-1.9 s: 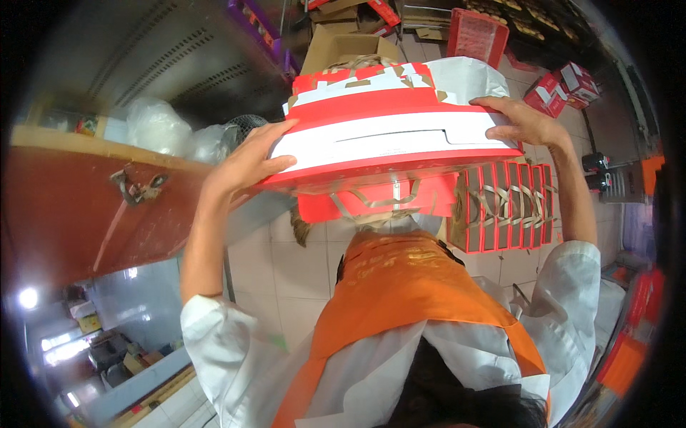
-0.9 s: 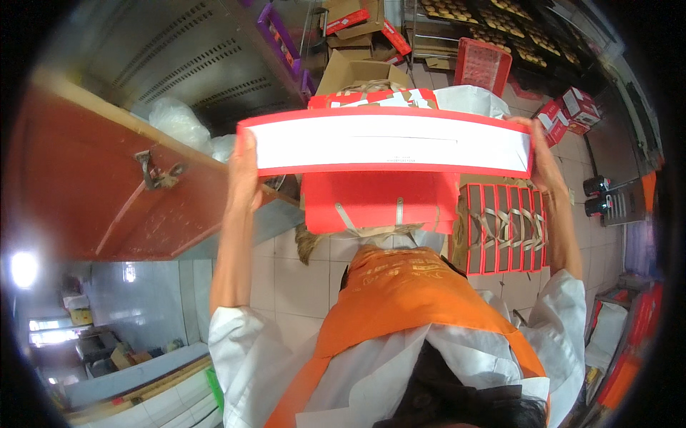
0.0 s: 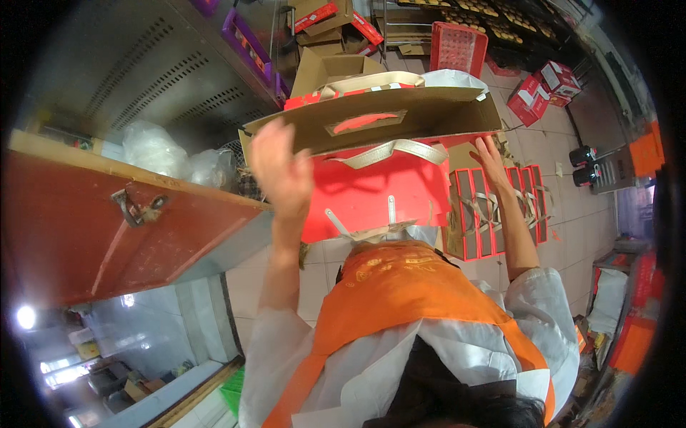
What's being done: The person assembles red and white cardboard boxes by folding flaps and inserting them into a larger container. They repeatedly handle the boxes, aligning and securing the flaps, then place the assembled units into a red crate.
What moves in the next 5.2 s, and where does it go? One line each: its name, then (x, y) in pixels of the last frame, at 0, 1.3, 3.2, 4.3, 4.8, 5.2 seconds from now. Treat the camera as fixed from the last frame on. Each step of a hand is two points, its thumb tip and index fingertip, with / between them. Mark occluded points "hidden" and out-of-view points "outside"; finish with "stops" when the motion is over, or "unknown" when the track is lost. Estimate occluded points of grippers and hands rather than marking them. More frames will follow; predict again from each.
red gift bag box with ribbon handles: (373, 134) (370, 140) (389, 173) (391, 177) (393, 175) (373, 185)
left hand: (311, 151)/(292, 129) (353, 108)/(350, 106) (376, 157)/(376, 158) (385, 164)/(378, 158) (381, 159)/(379, 159) (389, 160)/(385, 148)
right hand: (479, 138)/(476, 127) (376, 159)/(394, 146) (475, 153)/(481, 142) (482, 171)/(482, 157) (486, 167)/(489, 174) (400, 161)/(403, 144)

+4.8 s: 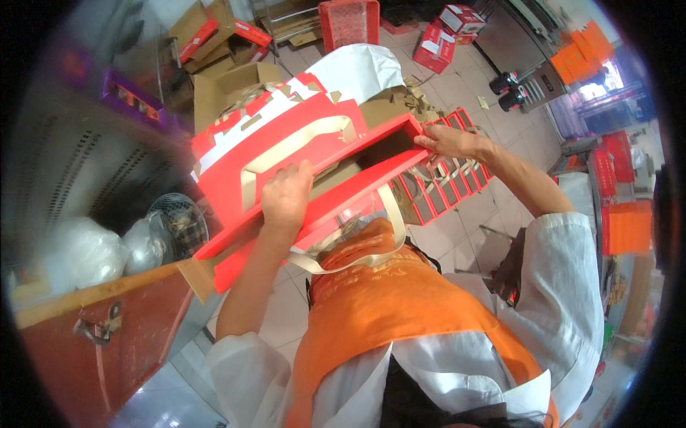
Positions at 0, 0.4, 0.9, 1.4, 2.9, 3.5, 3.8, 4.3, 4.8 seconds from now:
red gift bag box with ribbon handles: (322, 193) (304, 213) (294, 215) (305, 213) (296, 167) (278, 145) (365, 141) stops
brown tray of red and orange mooncake boxes: hidden hidden hidden hidden (545, 274) (545, 274) (545, 274) (552, 275) (566, 284)
left hand: (303, 177)/(301, 178) (311, 175)/(303, 165) (206, 258)/(194, 243) (214, 257)/(202, 247) (300, 231)/(292, 219) (257, 155)/(253, 149) (423, 196)/(421, 189) (536, 227)/(524, 217) (517, 253)/(515, 237)
right hand: (416, 141)/(421, 146) (323, 171)/(320, 153) (320, 167)/(320, 155) (317, 171)/(317, 158) (317, 215)/(316, 210) (455, 298)/(449, 297) (504, 314)/(495, 313) (503, 312)/(501, 308) (528, 350)/(528, 338)

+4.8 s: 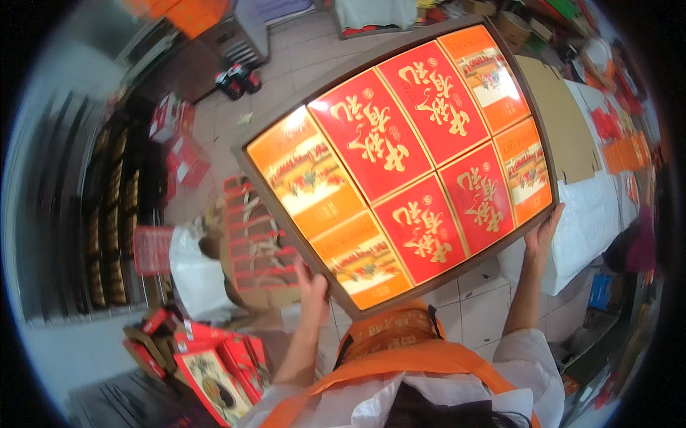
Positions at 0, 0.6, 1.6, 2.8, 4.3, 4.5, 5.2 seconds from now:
red gift bag box with ribbon handles: (220, 385) (220, 385) (205, 370) (228, 367) (224, 362) (222, 361) (231, 356)
brown tray of red and orange mooncake boxes: (405, 171) (375, 278) (286, 356) (230, 405) (226, 399) (224, 399) (228, 404)
left hand: (321, 263)/(307, 244) (317, 372)/(286, 362) (213, 402)/(238, 405) outside/(268, 420) (277, 422)/(273, 418) stops
right hand: (552, 206)/(532, 188) (462, 262)/(448, 253) (363, 308)/(357, 305) (207, 290)/(217, 279) (194, 285)/(207, 274) (191, 290)/(205, 282) (203, 274)/(216, 271)

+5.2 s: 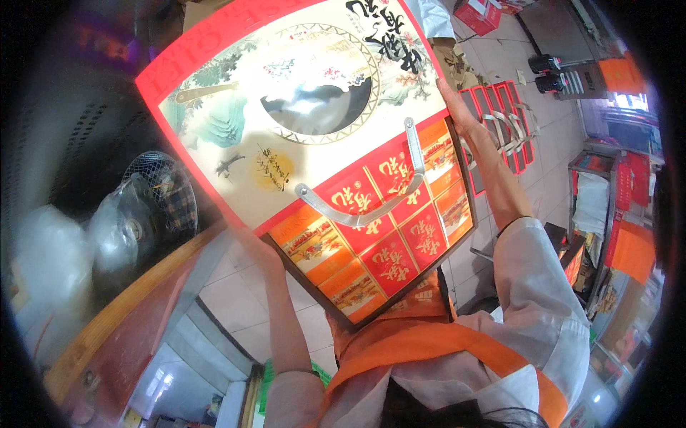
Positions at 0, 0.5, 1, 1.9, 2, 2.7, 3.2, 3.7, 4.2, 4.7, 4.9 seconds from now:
red gift bag box with ribbon handles: (311, 112) (312, 103) (310, 104) (332, 175) (340, 180) (321, 142) (318, 139) (468, 388) (587, 280) (576, 255) (555, 242)
brown tray of red and orange mooncake boxes: (375, 219) (378, 209) (382, 203) (399, 273) (405, 278) (325, 144) (324, 145) (527, 410) (594, 297) (593, 259) (570, 242)
left hand: (245, 227)/(233, 212) (254, 235)/(242, 224) (249, 234)/(240, 222) (261, 288)/(272, 271) (273, 298)/(282, 282) (125, 244)/(121, 223) (132, 246)/(114, 221) outside/(150, 369) (349, 300)/(347, 281) (432, 273)/(424, 265) (424, 237)/(419, 229)
right hand: (438, 80)/(422, 83) (446, 90)/(431, 95) (411, 62)/(404, 71) (456, 136)/(447, 132) (461, 151)/(448, 148) (527, 54)/(491, 45) (543, 210)/(443, 138) unknown

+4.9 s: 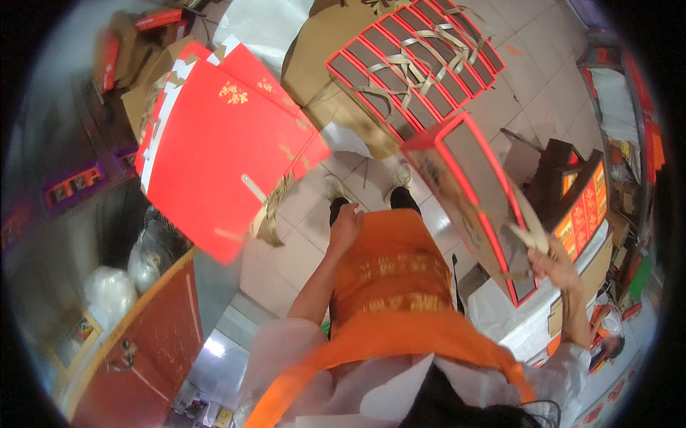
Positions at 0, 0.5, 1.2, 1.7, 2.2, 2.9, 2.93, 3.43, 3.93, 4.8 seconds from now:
red gift bag box with ribbon handles: (472, 203) (388, 158) (347, 107) (356, 116) (335, 161) stops
brown tray of red and orange mooncake boxes: (488, 203) (399, 164) (331, 98) (352, 106) (276, 217) stops
red gift bag box with ribbon handles: (220, 158) (220, 158) (220, 158) (220, 158) (220, 158) (227, 165) (226, 165) (47, 163) (138, 212) (147, 230)
left hand: (359, 211)/(356, 204) (353, 149)/(355, 136) (369, 129)/(360, 126) (371, 140)/(357, 132) (273, 221)/(268, 213) (196, 228)/(197, 227) (194, 229)/(194, 228) (119, 239)/(90, 244) (102, 284)/(104, 274) (136, 285)/(125, 293)
right hand: (529, 250)/(525, 243) (423, 218)/(425, 216) (358, 108)/(365, 112) (395, 136)/(398, 127) (355, 152)/(355, 147) (302, 91)/(311, 86) (303, 89)/(311, 85) (74, 249)/(47, 209) (176, 53)/(179, 28) (136, 132)/(115, 89)

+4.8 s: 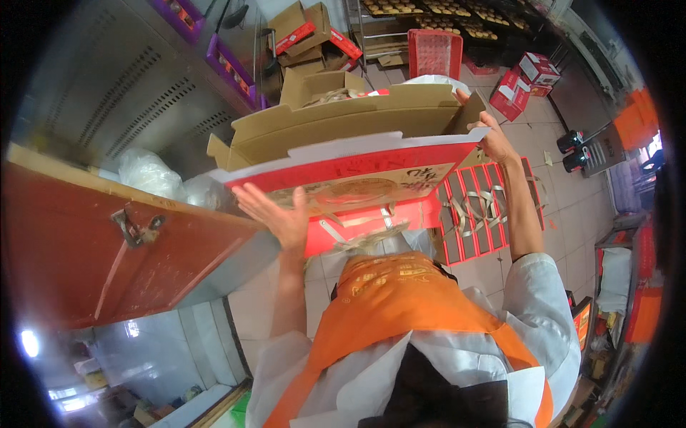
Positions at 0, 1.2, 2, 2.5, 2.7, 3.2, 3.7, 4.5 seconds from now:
red gift bag box with ribbon handles: (354, 160) (338, 168) (343, 172) (343, 173) (353, 173) (350, 178) (350, 176) (321, 90)
left hand: (288, 184)/(261, 178) (322, 150)/(311, 141) (238, 182)/(235, 168) (242, 192)/(237, 160) (241, 190)/(247, 184) (268, 198)/(266, 162) (252, 177)/(244, 151) (209, 181)/(204, 160)
right hand: (475, 124)/(459, 92) (436, 119)/(434, 76) (439, 119)/(435, 79) (436, 119)/(430, 86) (447, 112)/(437, 112) (434, 138)/(425, 112) (435, 122)/(424, 97) (477, 97)/(462, 86)

